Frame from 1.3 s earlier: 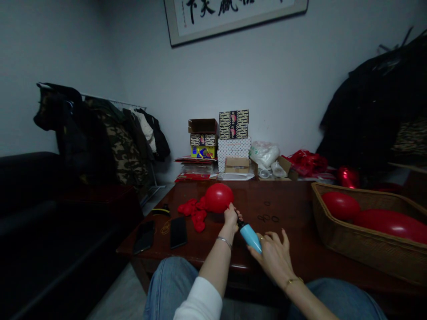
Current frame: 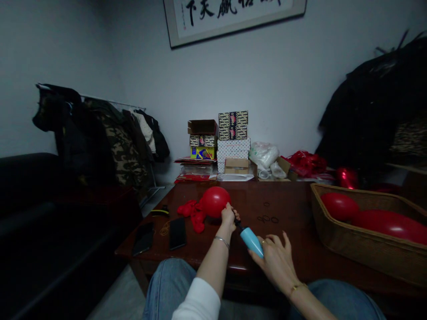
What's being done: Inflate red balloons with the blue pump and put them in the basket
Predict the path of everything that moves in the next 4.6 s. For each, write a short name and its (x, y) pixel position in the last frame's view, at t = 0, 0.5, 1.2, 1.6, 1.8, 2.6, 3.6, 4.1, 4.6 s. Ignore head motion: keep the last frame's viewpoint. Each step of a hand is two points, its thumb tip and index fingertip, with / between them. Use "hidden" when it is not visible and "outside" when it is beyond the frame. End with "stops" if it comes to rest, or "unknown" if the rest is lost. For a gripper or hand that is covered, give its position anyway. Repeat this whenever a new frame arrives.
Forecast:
red balloon: (216, 202) (208, 200) (211, 202) (207, 195) (215, 197) (205, 196) (209, 202) (208, 200) (212, 196)
blue hand pump: (253, 244) (263, 259) (256, 251) (264, 260) (258, 250) (260, 258) (253, 249) (260, 255) (247, 240)
left hand: (228, 202)/(232, 208) (222, 201)/(226, 207) (223, 199)/(226, 207) (221, 201)/(224, 206) (226, 202)/(230, 208) (217, 199)/(221, 205) (220, 202)/(224, 207) (221, 200)/(225, 205) (224, 202)/(228, 207)
right hand: (254, 248)/(257, 240) (264, 267)/(265, 254) (257, 258)/(258, 246) (266, 268)/(266, 254) (259, 255)/(261, 247) (261, 266)/(262, 251) (254, 255)/(256, 245) (262, 262)/(263, 252) (247, 244)/(250, 238)

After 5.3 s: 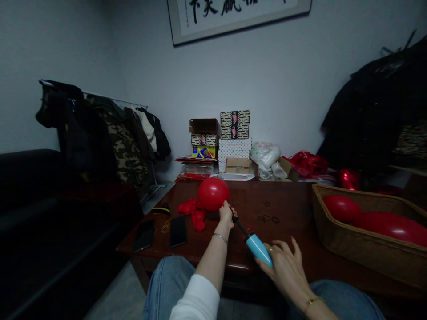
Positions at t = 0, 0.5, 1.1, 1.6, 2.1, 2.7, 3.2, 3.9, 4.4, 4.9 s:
red balloon: (213, 194) (216, 197) (203, 196) (221, 195) (210, 196) (221, 195) (212, 199) (211, 197) (218, 197) (216, 198)
blue hand pump: (260, 251) (249, 241) (261, 258) (250, 239) (257, 256) (251, 241) (257, 255) (256, 251) (251, 245) (265, 264)
right hand: (261, 257)/(262, 248) (249, 243)/(252, 239) (262, 265)/(262, 253) (249, 243)/(252, 238) (259, 265)/(261, 252) (251, 245)/(253, 240) (258, 262)/(260, 251) (257, 256)/(258, 248) (252, 249)/(253, 242) (266, 271)/(266, 260)

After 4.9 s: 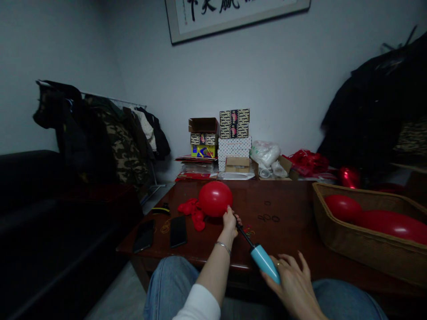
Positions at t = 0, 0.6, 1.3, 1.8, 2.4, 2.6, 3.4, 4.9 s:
blue hand pump: (266, 264) (251, 243) (266, 264) (254, 246) (254, 248) (253, 248) (255, 251) (269, 263)
right hand: (267, 271)/(267, 259) (252, 246)/(254, 242) (266, 270)/(267, 259) (254, 250)/(256, 244) (253, 251)/(256, 245) (253, 253)/(256, 246) (255, 255)/(257, 249) (271, 270)/(271, 259)

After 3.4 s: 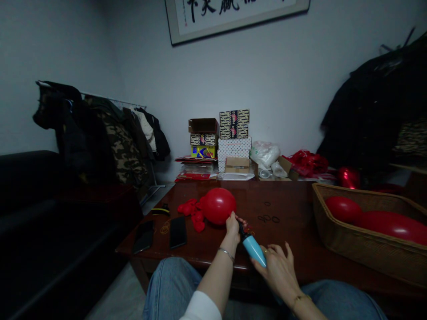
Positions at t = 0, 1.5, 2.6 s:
blue hand pump: (256, 252) (269, 264) (284, 227)
left hand: (233, 211)/(236, 217) (225, 210)/(228, 215) (232, 213)/(232, 223)
right hand: (255, 256)/(258, 250) (271, 271)/(271, 260) (284, 235)/(294, 228)

